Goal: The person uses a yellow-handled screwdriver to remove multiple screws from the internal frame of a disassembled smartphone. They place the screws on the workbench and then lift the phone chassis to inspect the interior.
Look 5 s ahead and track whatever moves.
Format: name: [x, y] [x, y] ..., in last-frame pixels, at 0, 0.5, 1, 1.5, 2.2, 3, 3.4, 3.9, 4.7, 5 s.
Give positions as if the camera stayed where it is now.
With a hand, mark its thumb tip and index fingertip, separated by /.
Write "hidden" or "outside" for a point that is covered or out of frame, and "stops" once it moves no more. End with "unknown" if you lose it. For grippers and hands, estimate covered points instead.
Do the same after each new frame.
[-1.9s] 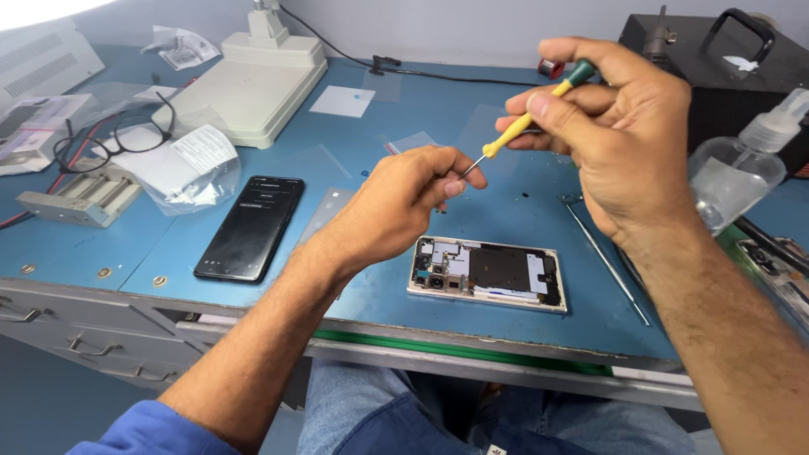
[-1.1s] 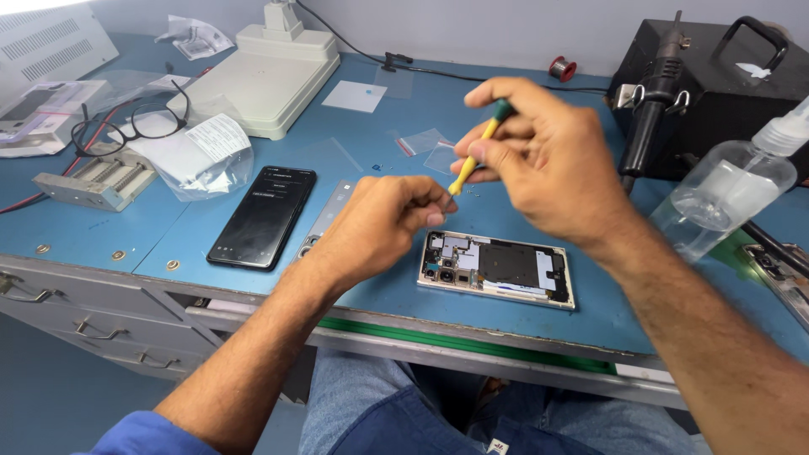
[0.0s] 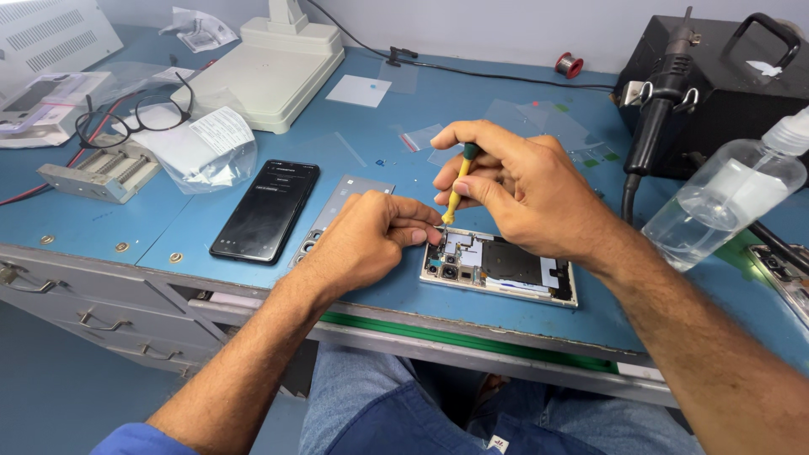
yellow screwdriver with green cap: [458, 187] [456, 191] [445, 195] [441, 193] [491, 140] [486, 137] [475, 144] [455, 186] [445, 202] [438, 211]
left hand: [427, 235]/[438, 222] [423, 196]/[432, 186] [470, 166]/[471, 152] [488, 142]/[490, 165] [428, 163]/[444, 164] [432, 203]/[447, 210] [437, 210]/[450, 212] [424, 240]/[435, 232] [413, 203]/[426, 194] [464, 166]/[465, 157]
right hand: [461, 176]/[437, 146] [442, 185]/[426, 133] [434, 190]/[421, 130] [427, 192]/[414, 126] [489, 131]/[498, 58] [488, 129]/[491, 63] [478, 133]/[478, 67] [453, 182]/[439, 136] [433, 193]/[418, 142] [425, 204]/[409, 144]

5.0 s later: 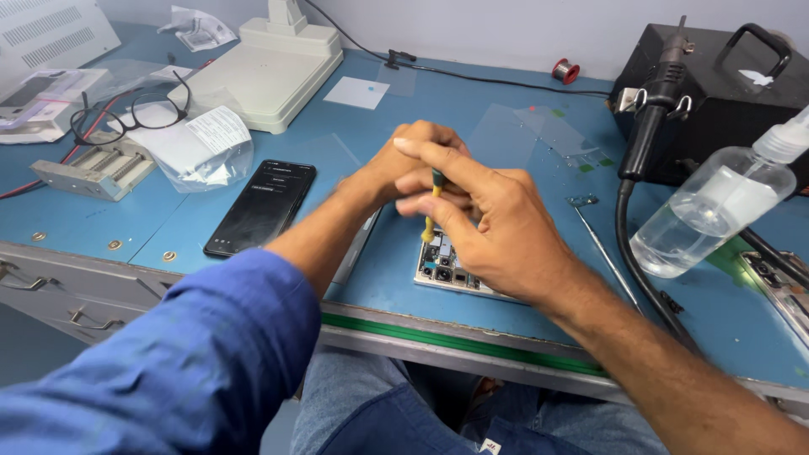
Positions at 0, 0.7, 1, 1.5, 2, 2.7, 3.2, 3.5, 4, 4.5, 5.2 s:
yellow screwdriver with green cap: [432, 211] [429, 209] [434, 204] [437, 202] [490, 139] [476, 149] [446, 203] [442, 207] [434, 211] stops
left hand: [460, 167]/[460, 158] [474, 174]/[463, 164] [460, 172]/[446, 152] [423, 175]/[433, 170] [436, 205]/[454, 209] [431, 215]/[446, 220] [411, 254]/[425, 248] [408, 255]/[424, 248] [411, 266]/[416, 224] [444, 299]/[410, 208] [441, 295]/[410, 205]
right hand: [419, 204]/[404, 144] [416, 205]/[399, 141] [422, 197]/[403, 133] [435, 193]/[417, 127] [497, 122]/[497, 64] [481, 137]/[475, 73] [449, 194]/[426, 142] [443, 198]/[418, 143] [423, 197]/[402, 139] [415, 192]/[395, 138] [422, 204]/[399, 140]

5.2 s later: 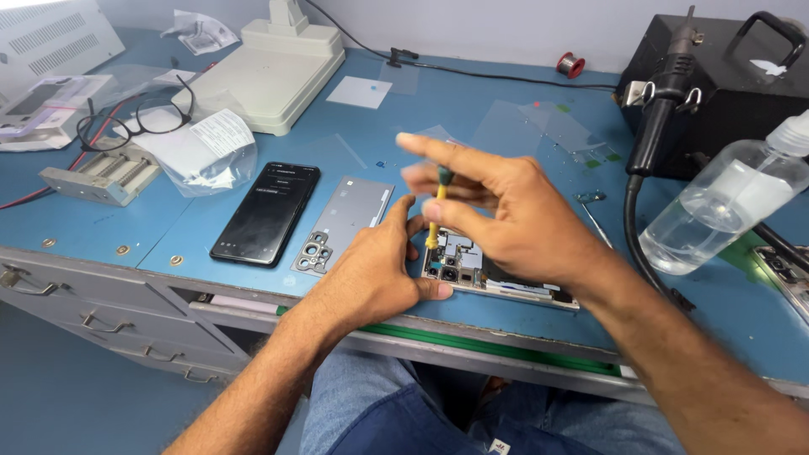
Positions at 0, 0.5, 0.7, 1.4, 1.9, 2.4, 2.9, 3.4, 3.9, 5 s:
yellow screwdriver with green cap: [436, 212] [485, 169] [593, 113] [627, 107] [653, 107] [654, 114] [626, 154] [591, 194] [583, 196] [580, 201]
left hand: [448, 296]/[417, 206] [410, 254]/[429, 194] [464, 177]/[461, 159] [505, 162]/[512, 138] [550, 174]/[563, 145] [560, 179]/[571, 151] [565, 219]/[579, 162] [539, 235]/[547, 147] [515, 208]/[530, 162] [456, 176]/[463, 167]
right hand: [429, 207]/[406, 143] [493, 151]/[488, 90] [605, 97]/[623, 42] [643, 81]/[663, 32] [677, 79]/[688, 28] [668, 89]/[684, 31] [642, 138]/[628, 101] [598, 182]/[586, 151] [572, 190]/[575, 140] [572, 187]/[567, 133]

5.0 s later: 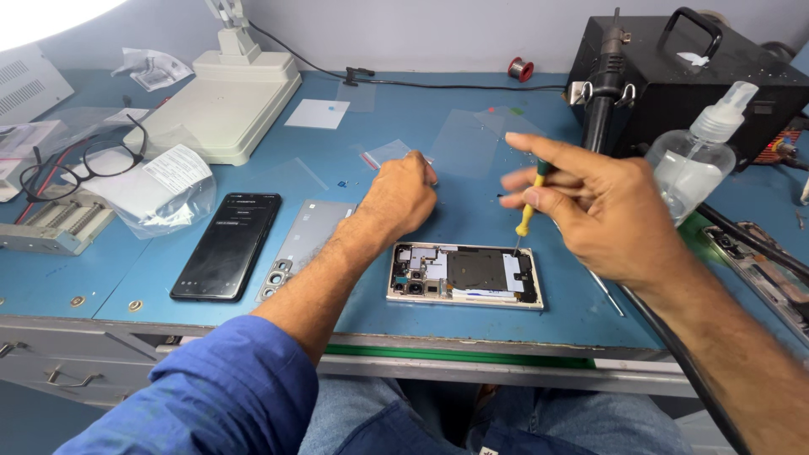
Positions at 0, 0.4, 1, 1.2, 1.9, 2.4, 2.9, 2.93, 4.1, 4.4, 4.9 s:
yellow screwdriver with green cap: [531, 205] [531, 196] [590, 151] [585, 155] [575, 176] [556, 202] [549, 219] [549, 219] [546, 231] [539, 226] [534, 228]
left hand: [418, 188]/[425, 179] [467, 186]/[475, 176] [524, 218]/[543, 219] [522, 222]/[540, 222] [525, 236]/[532, 223] [485, 255]/[519, 215] [489, 263]/[513, 230] [489, 263]/[512, 230] [431, 193]/[424, 172] [427, 189]/[424, 164] [421, 173]/[430, 160]
right hand: [521, 192]/[511, 141] [536, 176]/[521, 123] [603, 131]/[607, 75] [594, 136]/[596, 78] [581, 173]/[574, 109] [562, 199]/[550, 144] [557, 219]/[535, 166] [558, 219]/[536, 167] [537, 217]/[531, 170] [534, 223]/[522, 170] [534, 218]/[516, 169]

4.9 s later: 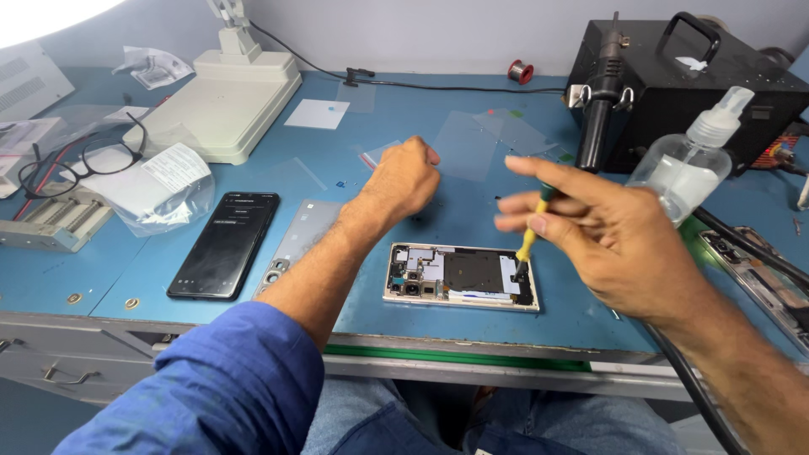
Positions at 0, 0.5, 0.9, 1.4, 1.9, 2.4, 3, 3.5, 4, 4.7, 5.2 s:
yellow screwdriver with green cap: [532, 229] [618, 136] [617, 148] [598, 165] [570, 198] [560, 209] [558, 209] [551, 207] [552, 209] [592, 165] [597, 171]
left hand: [420, 173]/[429, 161] [534, 197]/[547, 193] [547, 209]/[559, 213] [532, 240]/[547, 226] [500, 252]/[543, 211] [504, 253]/[538, 212] [426, 190]/[428, 169] [426, 195]/[431, 181] [452, 163]/[466, 168] [525, 228]/[537, 227] [537, 228]/[551, 230]
right hand: [532, 219]/[515, 170] [637, 116]/[647, 58] [634, 124]/[637, 74] [608, 145]/[605, 100] [578, 182]/[571, 151] [570, 195]/[559, 161] [552, 199]/[544, 151] [549, 194]/[536, 141] [548, 196]/[534, 139] [600, 138]/[599, 92] [608, 143]/[608, 99]

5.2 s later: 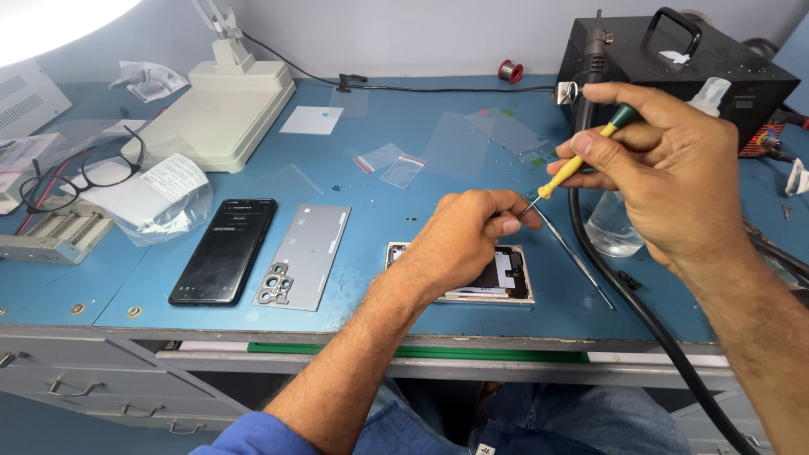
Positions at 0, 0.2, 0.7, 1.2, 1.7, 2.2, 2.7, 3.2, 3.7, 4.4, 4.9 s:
yellow screwdriver with green cap: [576, 162] [578, 158] [549, 205] [547, 210] [573, 187] [578, 186] [571, 186] [569, 184] [555, 201] [550, 212] [547, 212]
left hand: [523, 220]/[536, 221] [525, 219]/[537, 220] [493, 251]/[525, 226] [498, 248]/[522, 230] [529, 274]/[529, 242] [537, 261]/[527, 248] [535, 255]/[525, 244] [529, 270]/[530, 242] [523, 281]/[531, 247] [428, 193]/[434, 179] [425, 190]/[438, 188]
right hand: [586, 134]/[584, 92] [587, 135]/[580, 89] [553, 191]/[536, 156] [548, 198]/[530, 163] [579, 170]/[563, 128] [584, 168]/[567, 125] [576, 166]/[566, 128] [576, 165]/[557, 124] [558, 185]/[539, 150] [538, 208]/[531, 155] [537, 207]/[527, 153]

